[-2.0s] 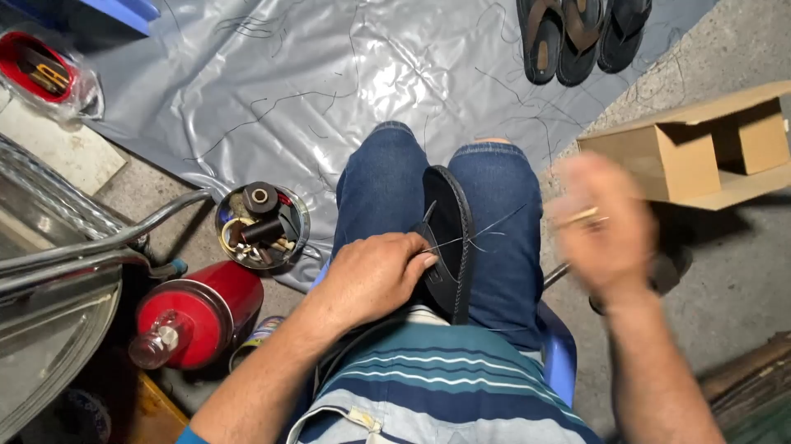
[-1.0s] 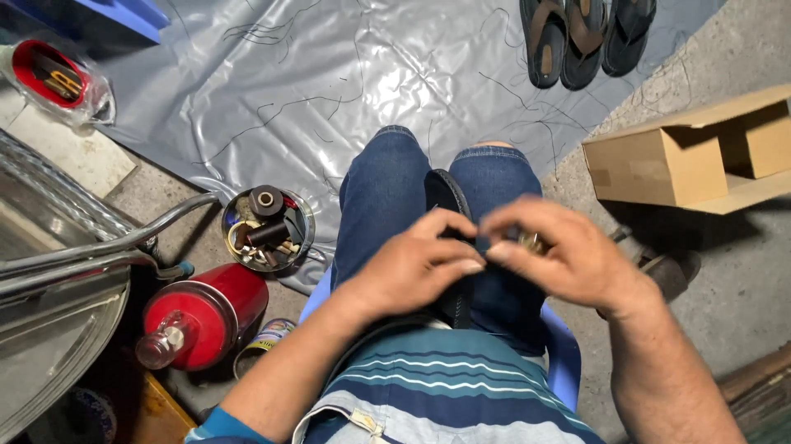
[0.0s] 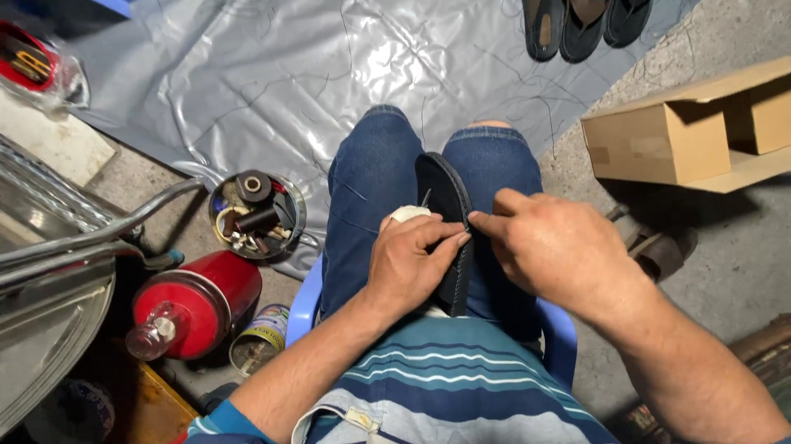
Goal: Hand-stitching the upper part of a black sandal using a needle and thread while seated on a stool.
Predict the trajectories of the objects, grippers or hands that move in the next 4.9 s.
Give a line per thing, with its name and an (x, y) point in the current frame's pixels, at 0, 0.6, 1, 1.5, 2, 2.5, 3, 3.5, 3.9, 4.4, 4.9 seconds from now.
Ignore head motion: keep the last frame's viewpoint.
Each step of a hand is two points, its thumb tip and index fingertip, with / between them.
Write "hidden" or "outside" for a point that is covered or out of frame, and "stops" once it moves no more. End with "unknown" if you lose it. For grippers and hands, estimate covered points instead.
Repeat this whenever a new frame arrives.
wooden-handled stitching awl: (468, 224) (460, 221) (462, 220) (492, 223) (525, 226) (541, 192) (502, 235) (513, 229) (518, 225) (490, 221) (463, 216)
thin sewing thread: (361, 203) (438, 234) (448, 227) (491, 215) (475, 222) (446, 205) (462, 225) (470, 223) (463, 223) (384, 201) (350, 192)
left hand: (462, 240)/(461, 230) (416, 244)/(416, 238) (440, 216)/(445, 199) (453, 219)/(475, 202) (446, 248)/(456, 187) (430, 215)/(437, 198) (447, 265)/(443, 251) (444, 256)/(458, 220) (439, 226)/(450, 215) (225, 173)/(223, 164) (457, 234)/(454, 218)
right hand: (497, 247)/(474, 229) (486, 235)/(474, 222) (482, 230)/(472, 222) (555, 235)/(518, 203) (493, 229)/(498, 244) (499, 197)/(498, 192) (481, 237)/(475, 208) (478, 225)/(477, 223) (483, 229)/(482, 228) (514, 226)/(487, 205) (501, 222)/(472, 216)

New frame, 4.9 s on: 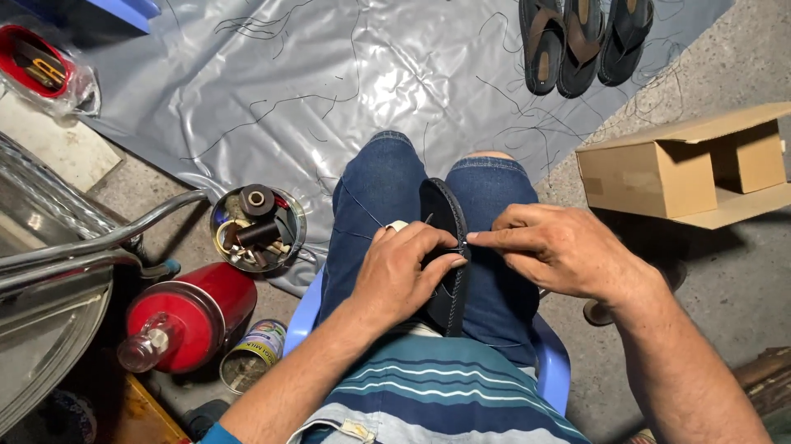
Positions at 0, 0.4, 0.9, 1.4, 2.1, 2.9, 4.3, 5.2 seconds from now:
wooden-handled stitching awl: (466, 243) (464, 242) (461, 241) (491, 241) (539, 240) (474, 264) (513, 254) hidden
thin sewing thread: (358, 216) (359, 224) (359, 221) (365, 219) (483, 238) (437, 260) (464, 247) (453, 249)
left hand: (460, 260)/(457, 245) (463, 256)/(465, 250) (461, 256)/(464, 249) (463, 271)/(470, 265) (443, 239)/(464, 216) (436, 260)/(440, 218) (447, 248)/(452, 234) (459, 267)/(454, 235)
right hand: (502, 251)/(474, 243) (502, 257)/(473, 246) (484, 256)/(472, 241) (487, 254)/(472, 246) (507, 260)/(496, 216) (454, 264)/(446, 256) (482, 248)/(474, 247) (506, 256)/(472, 242)

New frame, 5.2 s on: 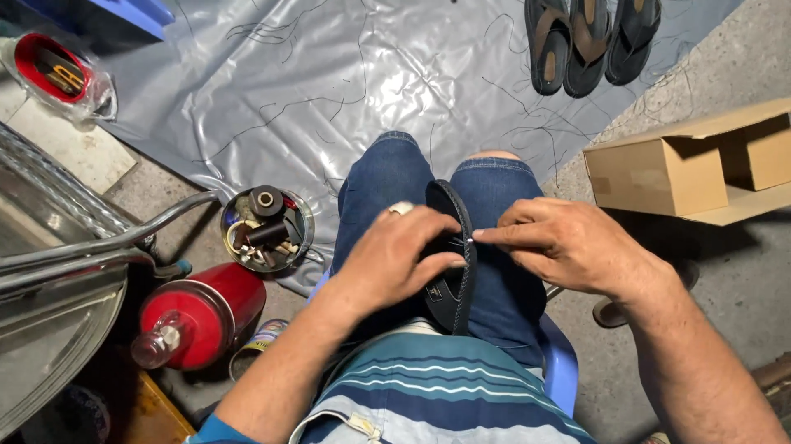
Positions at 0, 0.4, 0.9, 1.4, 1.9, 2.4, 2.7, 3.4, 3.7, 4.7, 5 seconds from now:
wooden-handled stitching awl: hidden hidden hidden hidden hidden (535, 241) (485, 248) (528, 240) (528, 243) (474, 239) (472, 238)
thin sewing thread: (455, 243) (365, 239) (361, 237) (432, 233) (503, 230) (458, 247) (463, 245) (478, 242) (469, 243) (454, 242) (358, 242)
left hand: (461, 261)/(457, 230) (469, 258)/(466, 252) (469, 253)/(466, 248) (467, 261)/(479, 256) (455, 236)/(478, 218) (441, 269)/(454, 211) (440, 254)/(450, 216) (430, 293)/(440, 305) (463, 272)/(456, 238) (446, 260)/(446, 234) (467, 258)/(459, 247)
right hand: (508, 251)/(474, 237) (505, 256)/(476, 236) (488, 247)/(473, 235) (491, 256)/(473, 242) (583, 248)/(543, 218) (503, 247)/(492, 249) (455, 253)/(449, 245) (492, 240)/(487, 234) (493, 238)/(483, 233) (514, 248)/(477, 237) (514, 243)/(478, 234)

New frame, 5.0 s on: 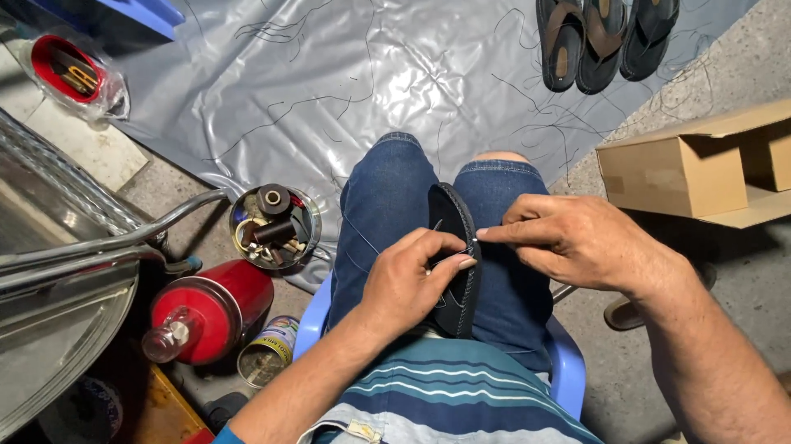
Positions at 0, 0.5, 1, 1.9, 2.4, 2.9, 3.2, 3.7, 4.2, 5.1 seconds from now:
wooden-handled stitching awl: (475, 240) (472, 238) (470, 235) (516, 232) (545, 231) (488, 258) (695, 188) (530, 238) (505, 249) (522, 302)
thin sewing thread: (358, 244) (360, 250) (356, 242) (360, 234) (463, 243) (456, 255) (489, 232) (488, 238) hidden hidden
left hand: (469, 261)/(461, 249) (475, 255)/(476, 245) (470, 252)/(471, 242) (455, 245)/(471, 226) (460, 267)/(466, 220) (451, 253)/(451, 221) (442, 241)/(447, 237) (433, 281)/(454, 293) (465, 271)/(440, 205) (472, 301)/(480, 282)
right hand: (518, 246)/(481, 237) (512, 251)/(485, 231) (498, 238)/(476, 229) (504, 252)/(478, 233) (504, 240)/(500, 239) (462, 261)/(451, 247) (737, 126)/(741, 113) (500, 242)/(492, 237) (475, 250)/(473, 239) (493, 303)/(490, 299)

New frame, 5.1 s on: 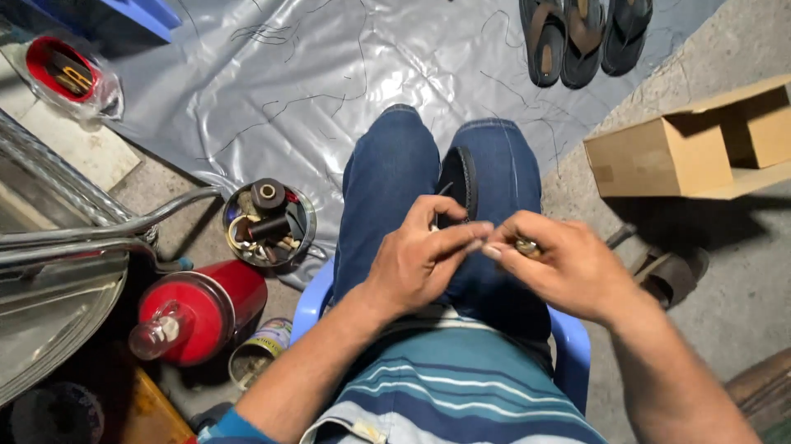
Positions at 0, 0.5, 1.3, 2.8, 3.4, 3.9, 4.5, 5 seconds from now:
black flip-flop sandal: (459, 210) (445, 211) (455, 200) (463, 192) (459, 195) (460, 198) (455, 205) (455, 201)
wooden-handled stitching awl: (526, 245) (505, 232) (473, 212) hidden hidden hidden (529, 212) (477, 230)
thin sewing thread: hidden (397, 209) (364, 210) (375, 191) (365, 206) (422, 211) (481, 217) (451, 224)
left hand: (476, 247)/(484, 227) (292, 202)/(294, 195) (467, 225)/(463, 213) (473, 215)/(478, 206) (469, 227)/(482, 218) (461, 222)/(495, 187) (454, 235)/(457, 181) (448, 230)/(450, 182)
right hand: (497, 249)/(495, 246) (561, 200)/(537, 157) (510, 230)/(479, 205) (502, 226)/(487, 206) (499, 228)/(482, 209) (510, 247)/(486, 209) (498, 209)/(498, 225) (461, 227)/(447, 214)

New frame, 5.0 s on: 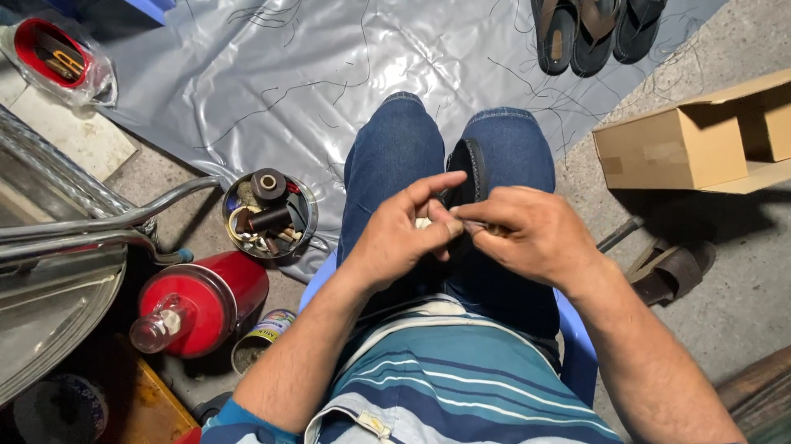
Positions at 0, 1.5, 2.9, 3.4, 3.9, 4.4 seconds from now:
wooden-handled stitching awl: (489, 228) (535, 226) (495, 198) (488, 198) (495, 201) (545, 219)
thin sewing thread: (462, 222) hidden (371, 203) (477, 212) (371, 189) (494, 207)
left hand: (459, 228)/(461, 178) (491, 235)/(500, 203) (490, 211)/(488, 203) (467, 220)/(466, 214) (472, 208)/(476, 182) (467, 213)/(494, 186)
right hand: (472, 225)/(459, 211) (499, 235)/(504, 243) (525, 209)/(501, 194) (517, 214)/(499, 195) (515, 224)/(500, 198) (508, 232)/(499, 214)

